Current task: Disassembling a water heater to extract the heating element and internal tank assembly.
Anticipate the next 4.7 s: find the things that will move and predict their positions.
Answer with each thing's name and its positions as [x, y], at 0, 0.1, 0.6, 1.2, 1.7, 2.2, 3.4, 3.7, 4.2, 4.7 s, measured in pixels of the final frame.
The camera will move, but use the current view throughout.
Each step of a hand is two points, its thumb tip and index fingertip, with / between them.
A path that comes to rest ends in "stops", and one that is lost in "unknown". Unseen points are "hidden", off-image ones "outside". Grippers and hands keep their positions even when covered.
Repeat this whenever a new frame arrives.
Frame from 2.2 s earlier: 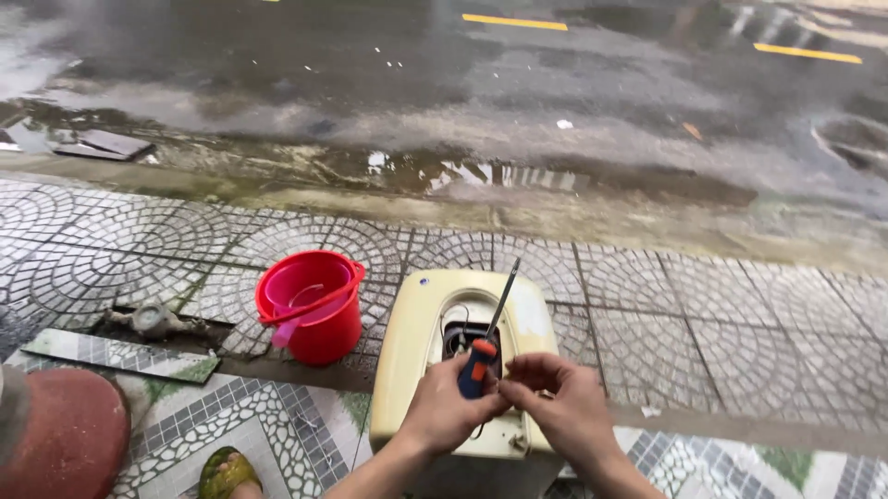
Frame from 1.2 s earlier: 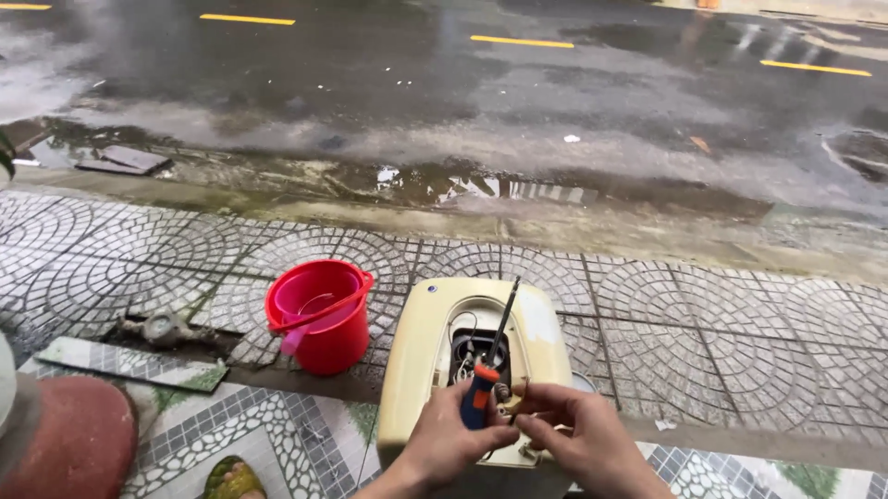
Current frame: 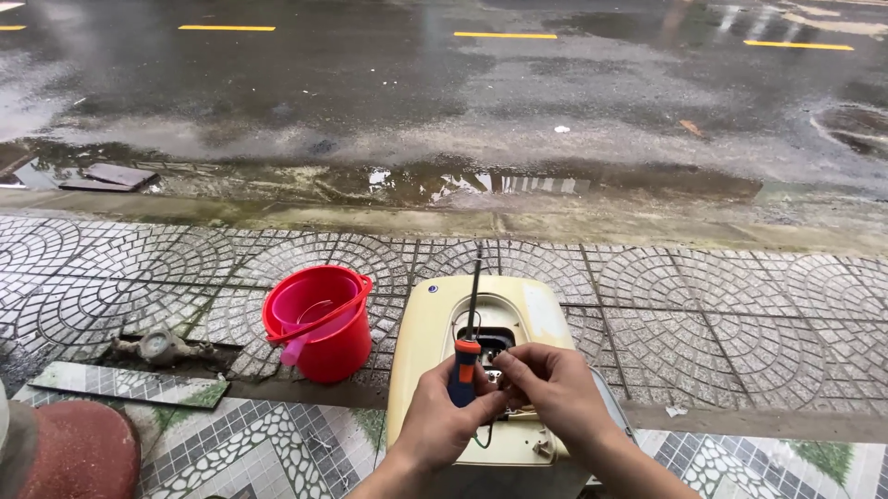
screwdriver with blue and orange handle: [466, 355] [472, 358] [458, 348] [440, 342] [459, 343] [442, 331] [418, 346] [432, 339] [423, 333] [454, 353]
yellow ground wire: [498, 371] [501, 371] [493, 352] [490, 358] [488, 364] [484, 363] hidden hidden hidden hidden
left hand: [514, 393]/[486, 393] [509, 399]/[488, 393] [496, 386]/[476, 382] [461, 381]/[461, 369] [495, 383]/[479, 372] [478, 347]/[468, 351] [445, 339]/[453, 360] [473, 358]/[455, 360] [469, 353]/[448, 351] [471, 380]/[469, 374]
right hand: [499, 359]/[494, 367] [504, 355]/[496, 368] [493, 370]/[490, 358] [470, 395]/[459, 377] [491, 363]/[483, 364] [492, 362]/[486, 374] [467, 395]/[481, 418] [474, 386]/[480, 406] [475, 387]/[477, 415] [479, 396]/[493, 426]

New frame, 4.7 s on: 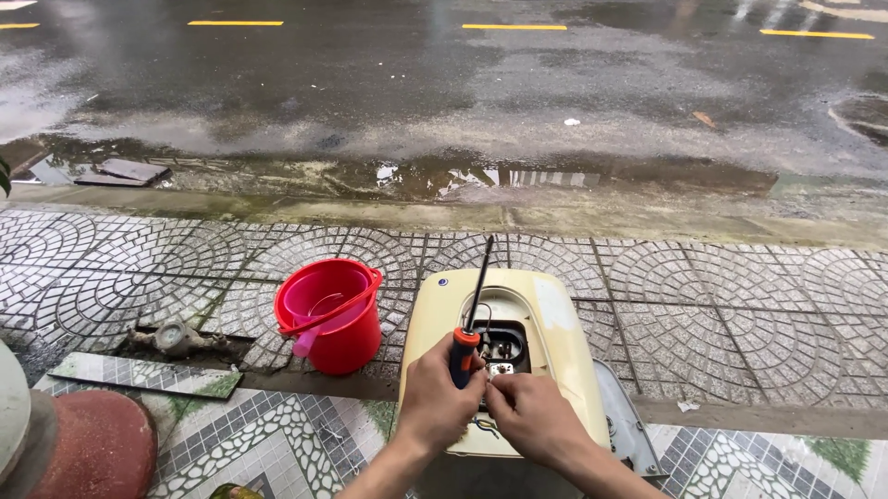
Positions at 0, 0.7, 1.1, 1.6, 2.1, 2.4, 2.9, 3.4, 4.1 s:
screwdriver with blue and orange handle: [465, 344] [413, 328] [412, 365] [404, 386] [416, 384] stops
yellow ground wire: hidden hidden [556, 419] [556, 419] [556, 419] [556, 419] [556, 419] [564, 412] [563, 439]
left hand: [483, 371]/[480, 365] [440, 339]/[433, 345] [429, 381]/[419, 380] [440, 413]/[395, 397] [451, 422]/[406, 393] [450, 424]/[407, 396] [449, 426]/[415, 406] [444, 427]/[415, 406] [441, 421]/[410, 400]
right hand: [490, 387]/[504, 417] [530, 375]/[555, 345] [545, 386]/[579, 345] [541, 396]/[585, 350] [543, 402]/[586, 348] [545, 403]/[586, 350] [540, 409]/[586, 348] [579, 393]/[587, 370] [498, 365]/[491, 356]

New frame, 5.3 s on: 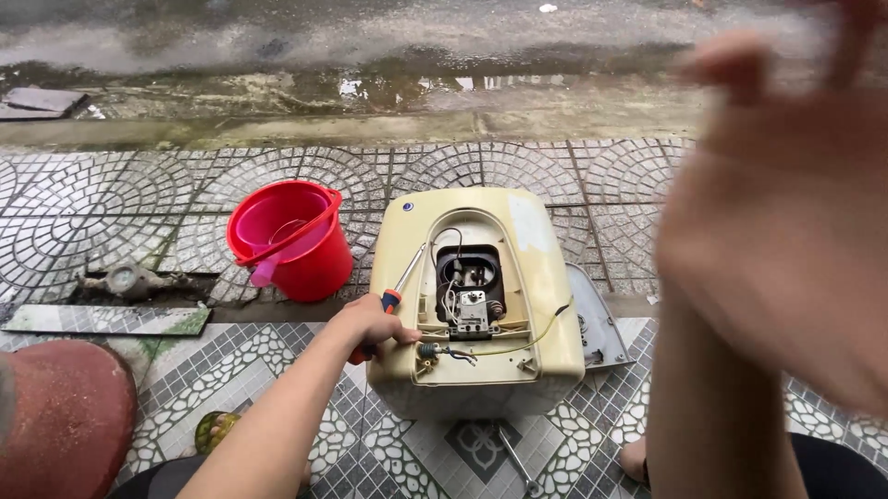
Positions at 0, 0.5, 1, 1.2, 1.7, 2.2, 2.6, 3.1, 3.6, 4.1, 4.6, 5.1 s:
left hand: [419, 337]/[382, 325] [415, 341]/[385, 327] [417, 340]/[386, 327] [423, 341]/[384, 329] [420, 339]/[377, 321] [420, 340]/[386, 323] [425, 338]/[397, 327] stops

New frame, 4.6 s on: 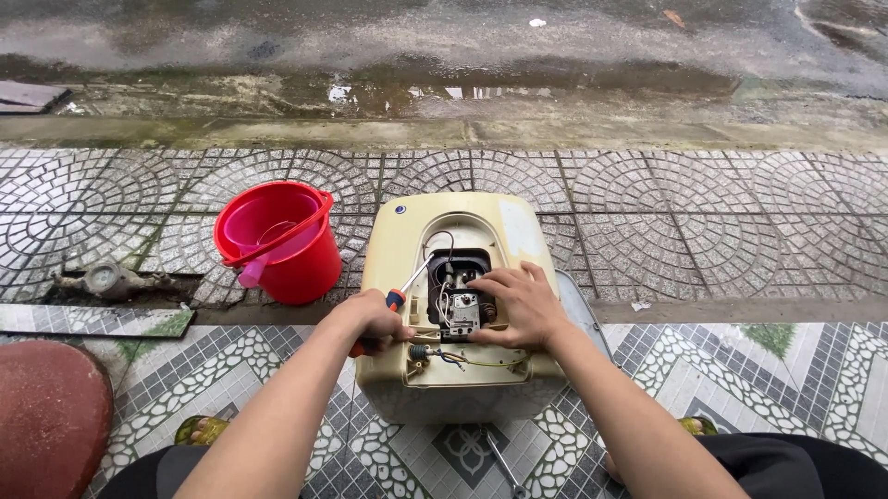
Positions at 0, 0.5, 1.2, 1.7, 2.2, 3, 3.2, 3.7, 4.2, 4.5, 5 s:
screwdriver with blue and orange handle: [394, 301] [394, 301] [395, 300] [396, 301] [399, 300] [414, 302] [417, 302] [434, 333] stops
left hand: [408, 337]/[386, 331] [408, 338]/[385, 332] [409, 338]/[386, 330] [406, 336]/[390, 337] [406, 339]/[393, 332] [436, 320]/[399, 309] [436, 312]/[403, 305] [462, 322]/[441, 308] [448, 279]/[433, 279] [463, 270]/[442, 279] [452, 272]/[442, 283]
right hand: [468, 337]/[469, 287] [470, 345]/[470, 293] [473, 282]/[475, 273] [469, 276]/[466, 271] stops

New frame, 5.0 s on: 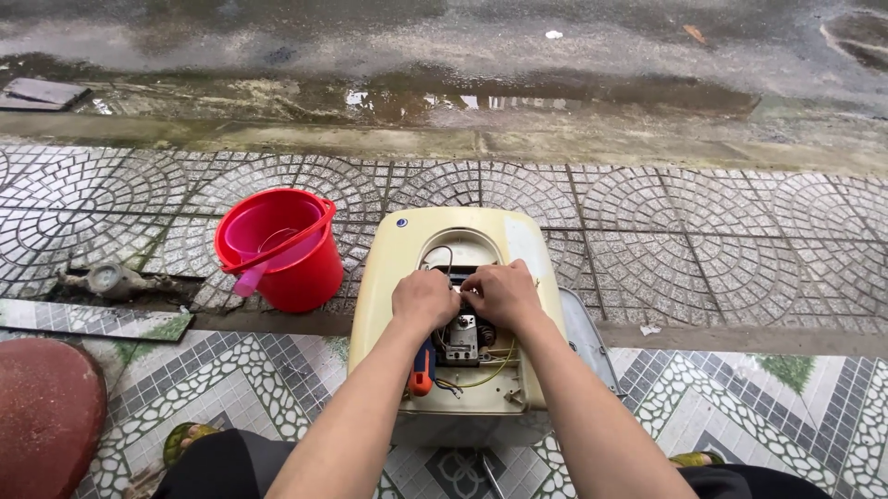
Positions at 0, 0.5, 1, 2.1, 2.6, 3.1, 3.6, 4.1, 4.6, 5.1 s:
screwdriver with blue and orange handle: [425, 349] [422, 337] [414, 340] hidden [418, 347] [439, 334] stops
left hand: [450, 292]/[439, 302] [449, 286]/[436, 291] [463, 275]/[442, 300] [449, 278]/[436, 283] [449, 281]/[442, 287] [450, 267]/[440, 287] [431, 288]/[443, 283] [441, 290]/[450, 283] stops

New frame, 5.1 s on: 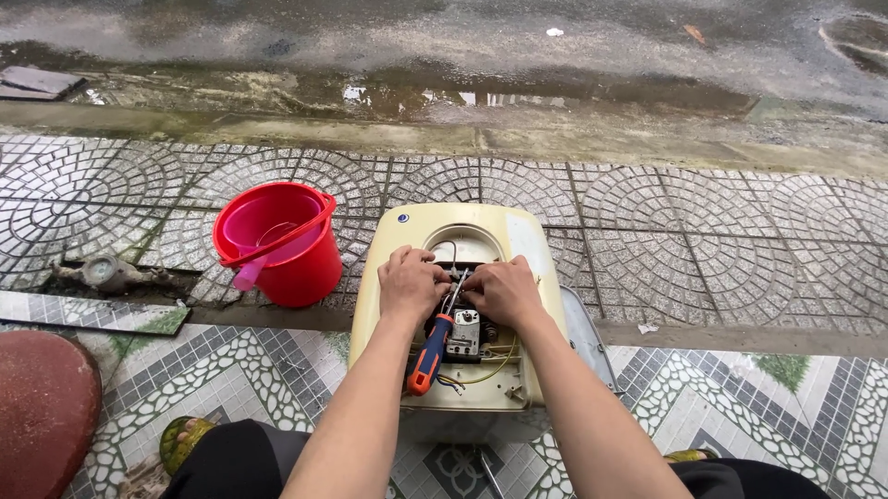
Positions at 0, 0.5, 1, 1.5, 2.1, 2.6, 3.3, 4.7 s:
left hand: [447, 286]/[449, 282] [440, 281]/[445, 281] [440, 280]/[445, 281] [441, 280]/[445, 280] [439, 273]/[438, 269] [438, 274]/[435, 269] [439, 274]/[436, 271] [447, 382]/[449, 358]
right hand: [467, 293]/[461, 290] [465, 291]/[459, 289] [466, 293]/[466, 290] [470, 292]/[475, 297] [470, 292]/[478, 292] [468, 290]/[480, 290] [466, 280]/[469, 285] [462, 376]/[469, 318]

